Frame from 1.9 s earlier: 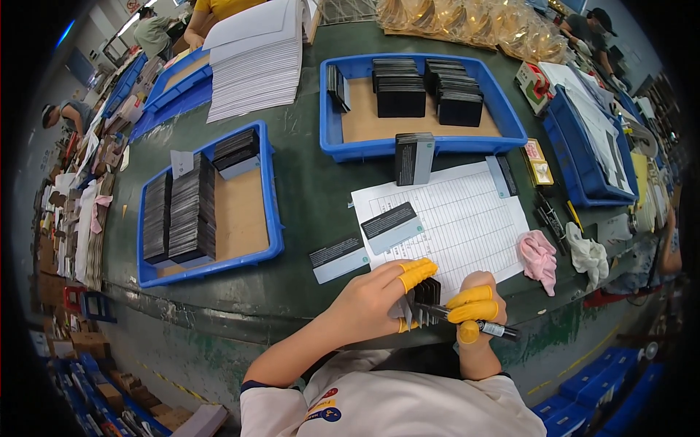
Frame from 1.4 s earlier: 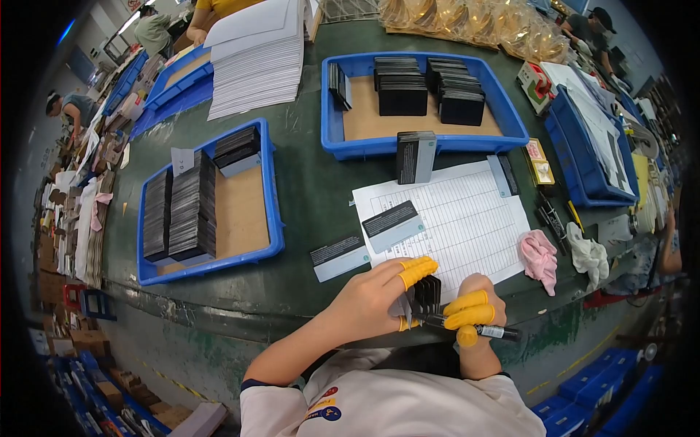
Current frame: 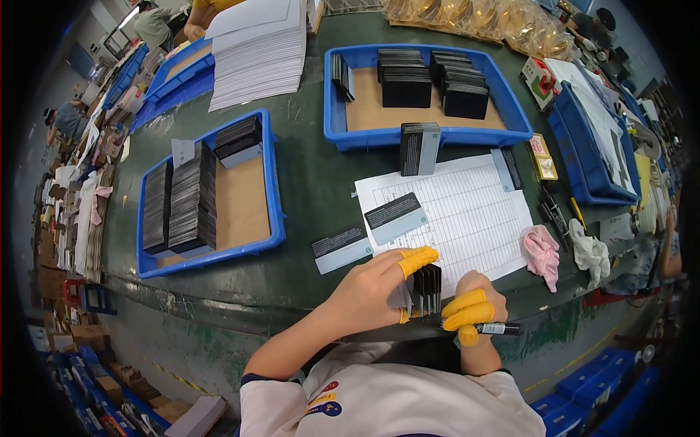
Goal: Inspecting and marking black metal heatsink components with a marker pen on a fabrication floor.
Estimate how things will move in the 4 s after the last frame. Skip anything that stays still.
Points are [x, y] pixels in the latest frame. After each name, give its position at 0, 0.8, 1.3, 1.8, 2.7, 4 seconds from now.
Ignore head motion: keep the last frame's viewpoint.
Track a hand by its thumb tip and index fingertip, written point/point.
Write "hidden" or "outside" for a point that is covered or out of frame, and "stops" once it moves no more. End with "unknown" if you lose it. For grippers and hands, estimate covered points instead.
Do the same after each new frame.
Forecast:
small stack of black and grey plates: [422, 291] [388, 284] [392, 269] [421, 292] [433, 306] [406, 305]
black marker pen: [472, 327] [495, 302] [493, 287] [452, 283] [469, 298] [437, 301]
left hand: [419, 305]/[430, 256] [391, 311]/[412, 258] [409, 303]/[417, 253] [415, 316]/[418, 268] [412, 322]/[421, 289] [415, 330]/[421, 282]
right hand: [444, 339]/[447, 319] [493, 302]/[483, 294] [483, 293]/[488, 272] [414, 331]/[440, 271] [431, 338]/[463, 286] [400, 340]/[422, 292]

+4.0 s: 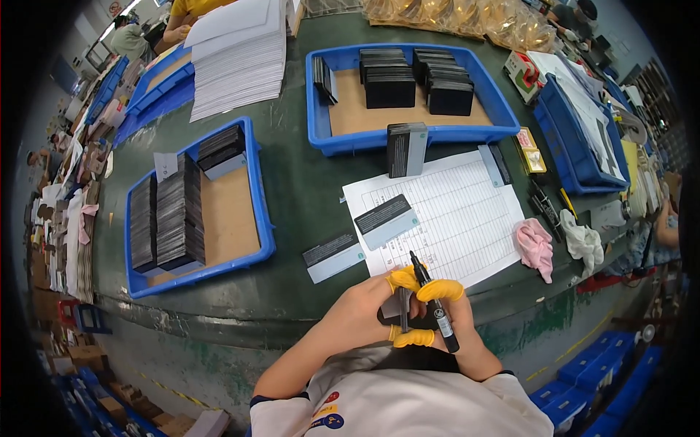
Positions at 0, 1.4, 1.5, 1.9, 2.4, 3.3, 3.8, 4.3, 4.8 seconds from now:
black marker pen: [434, 302] [484, 326] [479, 325] [477, 328] [478, 327] [475, 328] [472, 323] stops
left hand: [413, 332]/[416, 284] [416, 325]/[422, 281] [416, 325]/[422, 280] [415, 324]/[422, 280] [415, 323]/[421, 277] [412, 321]/[418, 274] [410, 320]/[418, 273] [405, 318]/[418, 274] [403, 317]/[418, 273]
right hand: [400, 344]/[418, 294] [474, 332]/[459, 321] [466, 334]/[459, 321] [469, 340]/[458, 324] [469, 338]/[460, 324] [472, 342]/[453, 327] [460, 336]/[445, 318] [472, 321]/[456, 309] [471, 330]/[456, 315]

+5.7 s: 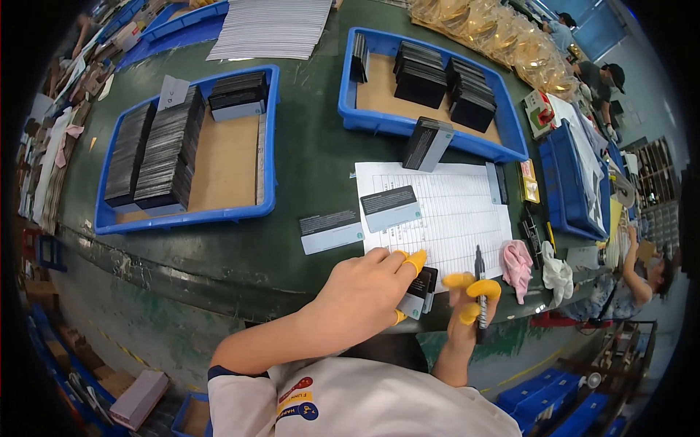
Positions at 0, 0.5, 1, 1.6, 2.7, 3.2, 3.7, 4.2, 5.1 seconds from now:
small stack of black and grey plates: [419, 292] [409, 302] [389, 311] [383, 310] [387, 305] [413, 304] [390, 292] stops
black marker pen: [480, 295] [455, 303] [439, 314] [435, 308] [424, 302] [455, 291] [459, 286] [422, 285] [426, 287]
left hand: [390, 309]/[405, 271] [407, 326]/[419, 278] [404, 330]/[417, 285] [392, 334]/[400, 285] [389, 323]/[399, 275] [392, 338]/[416, 267] [390, 325]/[400, 254] [394, 331]/[391, 226] [398, 333]/[404, 233]
right hand: [471, 305]/[473, 286] [406, 339]/[441, 305] [392, 350]/[418, 315] [385, 347]/[416, 308] [377, 338]/[405, 304] [413, 324]/[439, 279] [410, 331]/[447, 276] [384, 326]/[407, 279] [390, 329]/[407, 283]

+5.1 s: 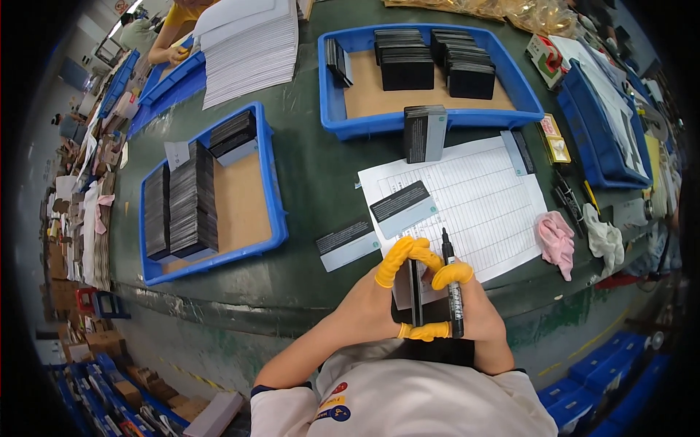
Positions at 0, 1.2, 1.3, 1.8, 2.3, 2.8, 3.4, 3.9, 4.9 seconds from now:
black marker pen: [453, 284] [456, 280] [457, 279] [460, 279] [463, 283] [497, 269] [480, 286] [476, 286] [478, 294]
left hand: [429, 335]/[414, 235] [422, 324]/[413, 237] [421, 323]/[412, 235] [421, 324]/[412, 238] [423, 333]/[410, 241] [418, 332]/[410, 248] [417, 334]/[409, 253] [415, 333]/[410, 251] [416, 332]/[404, 248]
right hand: [419, 332]/[432, 283] [420, 330]/[438, 280] [420, 331]/[439, 279] [426, 338]/[438, 273] [425, 333]/[442, 279] [515, 281]/[481, 259] [461, 273]/[455, 271] [455, 273]/[452, 271] [457, 286]/[452, 285]

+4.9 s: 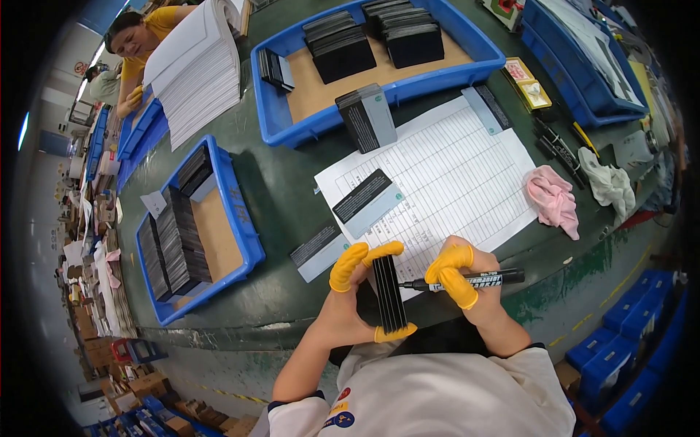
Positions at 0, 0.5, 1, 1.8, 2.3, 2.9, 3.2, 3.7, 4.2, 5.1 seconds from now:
black marker pen: [463, 281] [464, 284] [463, 288] [468, 299] [461, 277] [461, 278] [461, 281] [462, 288] [463, 295] [465, 295]
left hand: [410, 326]/[371, 246] [409, 327]/[368, 242] [410, 326]/[365, 241] [409, 326]/[366, 240] [413, 328]/[394, 256] unknown
right hand: [436, 277]/[433, 276] [437, 283]/[437, 278] [433, 285]/[435, 285] [433, 315]/[435, 310] [435, 272]/[431, 265] [432, 274]/[430, 266] [432, 277]/[432, 273] [433, 283]/[436, 286] [431, 296]/[437, 295] [438, 299]/[440, 293]

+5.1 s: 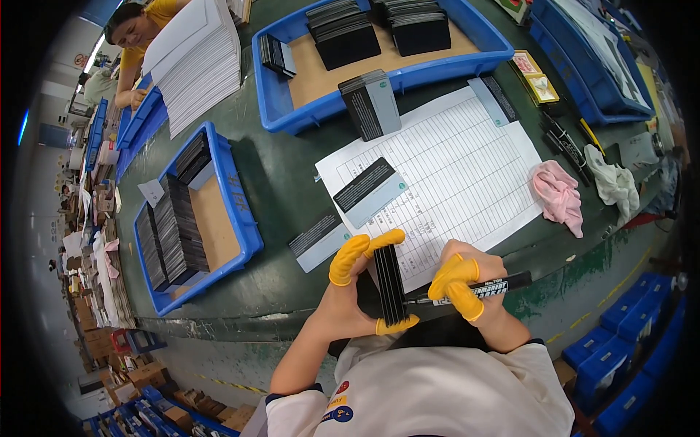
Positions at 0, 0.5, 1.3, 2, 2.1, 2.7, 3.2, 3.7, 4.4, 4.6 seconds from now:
small stack of black and grey plates: [390, 285] [389, 286] [369, 284] [387, 277] [399, 278] [423, 281] [414, 291] stops
black marker pen: [468, 291] [468, 299] [486, 267] [448, 258] [447, 257] [469, 253] [494, 265] [484, 277] [480, 279] [480, 282]
left hand: [411, 319]/[373, 239] [411, 319]/[373, 239] [388, 333]/[334, 215] [403, 309]/[374, 214] [399, 312]/[387, 217] [411, 309]/[404, 239] [402, 315]/[408, 237] [402, 310]/[413, 246] [404, 311]/[413, 243] [402, 312]/[412, 239]
right hand: [441, 294]/[442, 287] [432, 302]/[442, 298] [496, 281]/[473, 257] [420, 335]/[432, 242] [421, 330]/[437, 252] [435, 320]/[451, 236] [520, 295]/[481, 260] [479, 277]/[474, 265] [467, 278]/[465, 268] [467, 279]/[462, 271]

